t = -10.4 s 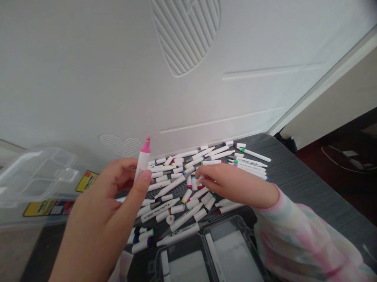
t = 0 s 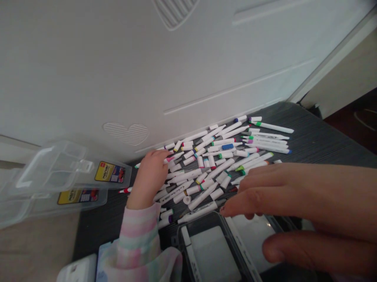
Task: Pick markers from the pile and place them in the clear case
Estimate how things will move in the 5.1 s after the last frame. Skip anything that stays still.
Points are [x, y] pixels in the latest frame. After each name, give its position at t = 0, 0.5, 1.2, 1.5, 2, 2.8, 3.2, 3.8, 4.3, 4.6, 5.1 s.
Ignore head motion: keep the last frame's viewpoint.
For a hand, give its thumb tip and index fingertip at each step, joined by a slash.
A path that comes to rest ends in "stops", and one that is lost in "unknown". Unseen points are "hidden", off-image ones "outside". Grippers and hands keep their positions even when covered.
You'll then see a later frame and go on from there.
white marker with pink tip: [161, 163] [172, 163] [182, 169] [180, 168] [175, 166] [169, 163] [168, 162] [164, 163] stops
left hand: [163, 160]/[171, 153] [172, 162]/[180, 149] [182, 165]/[192, 156] [180, 165]/[189, 160] [172, 164]/[181, 156] [170, 160]/[177, 151] [169, 160]/[175, 150] [170, 158]/[175, 150] stops
right hand: [268, 252]/[229, 218] [266, 247]/[231, 219] [247, 230]/[218, 212] [242, 221]/[215, 202] [213, 134]/[212, 128] [208, 144]/[208, 133] [252, 122]/[250, 125] [242, 140]/[245, 144] [239, 145]/[240, 149] [243, 152]/[239, 151] [240, 153]/[240, 150]

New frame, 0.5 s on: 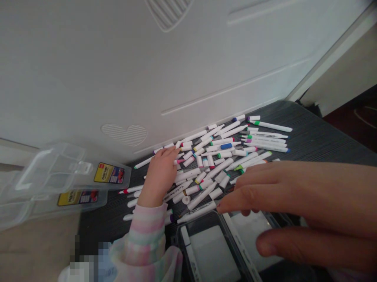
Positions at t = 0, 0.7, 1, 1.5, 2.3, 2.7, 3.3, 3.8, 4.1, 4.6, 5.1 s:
white marker with pink tip: [171, 163] [180, 169] [179, 169] [173, 166] [168, 163] [166, 162] [163, 163] stops
left hand: [170, 163]/[179, 149] [181, 165]/[191, 156] [179, 166]/[188, 160] [171, 164]/[180, 156] [169, 161]/[176, 152] stops
right hand: [261, 246]/[227, 219] [243, 230]/[215, 212] [239, 220]/[212, 202] [212, 134]/[210, 128] [206, 144]/[206, 133] [250, 121]/[249, 124] [240, 139]/[243, 143] [237, 144]/[239, 149] [241, 151]/[237, 150] [238, 152]/[238, 149] [235, 150]/[237, 150]

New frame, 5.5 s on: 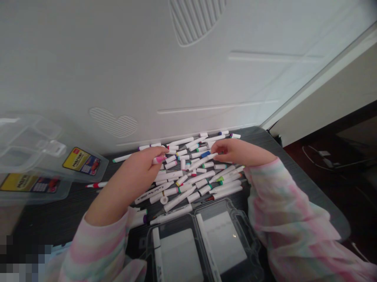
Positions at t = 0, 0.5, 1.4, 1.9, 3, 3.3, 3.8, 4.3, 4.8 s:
white marker with pink tip: [152, 162] [159, 167] [170, 170] [176, 170] [172, 169] [172, 170] [177, 170] stops
white marker cap: hidden [223, 171] [222, 143] [206, 155] [192, 164] [193, 165] [198, 164] stops
left hand: [162, 156]/[168, 152] [173, 159]/[179, 156] [178, 165]/[185, 160] [179, 167]/[185, 161] [174, 165]/[175, 162] [176, 167]/[178, 164] [185, 169]/[187, 163] [183, 167]/[187, 167] [188, 168]/[190, 163]
right hand: [216, 158]/[214, 156] [227, 175]/[219, 168] [216, 135]/[213, 145] [209, 148]/[205, 151] [193, 173]/[195, 165] [192, 174]/[192, 166] [194, 178]/[189, 161] [196, 171]/[194, 163] [195, 170]/[192, 159]

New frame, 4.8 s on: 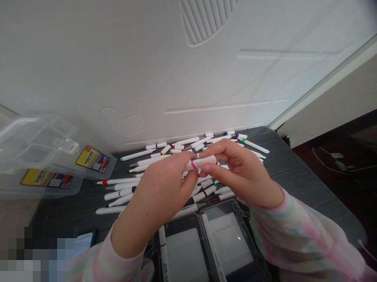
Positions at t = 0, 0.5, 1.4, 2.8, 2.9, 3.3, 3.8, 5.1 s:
white marker with pink tip: [184, 168] [183, 173] [187, 180] [188, 180] [187, 175] [211, 175] [226, 175] [177, 265]
white marker cap: [205, 161] [204, 174] [207, 185] [210, 185] [212, 175] [240, 142] [250, 138] [182, 225]
left hand: [195, 168]/[197, 163] [218, 179]/[199, 183] [221, 181]/[194, 189] [233, 186]/[207, 176] [228, 183]/[213, 172] [212, 194]/[208, 199] [216, 197]/[219, 223] [131, 140]/[146, 148]
right hand: [204, 170]/[199, 159] [200, 183]/[192, 176] [197, 197]/[201, 185] [207, 200]/[204, 189] [211, 190]/[207, 178] [245, 137]/[235, 146] [253, 125]/[245, 136] [176, 221]/[183, 221]

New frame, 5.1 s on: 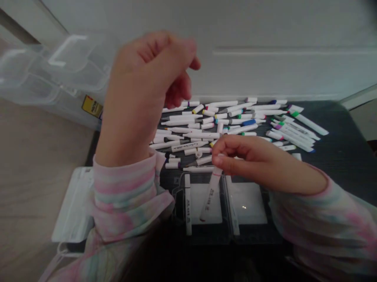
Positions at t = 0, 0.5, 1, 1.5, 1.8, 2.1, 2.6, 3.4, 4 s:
white marker with pink tip: [210, 196] [192, 208] stops
white marker cap: [218, 168] [193, 181] stops
left hand: [193, 47]/[203, 70] [173, 55]/[194, 68] [178, 57]/[198, 67] [197, 59]/[206, 74] [195, 58]/[207, 74] [187, 60]/[206, 76] [193, 60]/[210, 76] [142, 51]/[201, 68] [152, 48]/[191, 68]
right hand: [215, 163]/[217, 167] [190, 186]/[190, 184] [198, 191]/[192, 182] [198, 192]/[191, 179] [196, 191]/[188, 174] [195, 191]/[187, 176] [195, 195]/[186, 178] [195, 194]/[189, 181] [208, 184]/[210, 185]

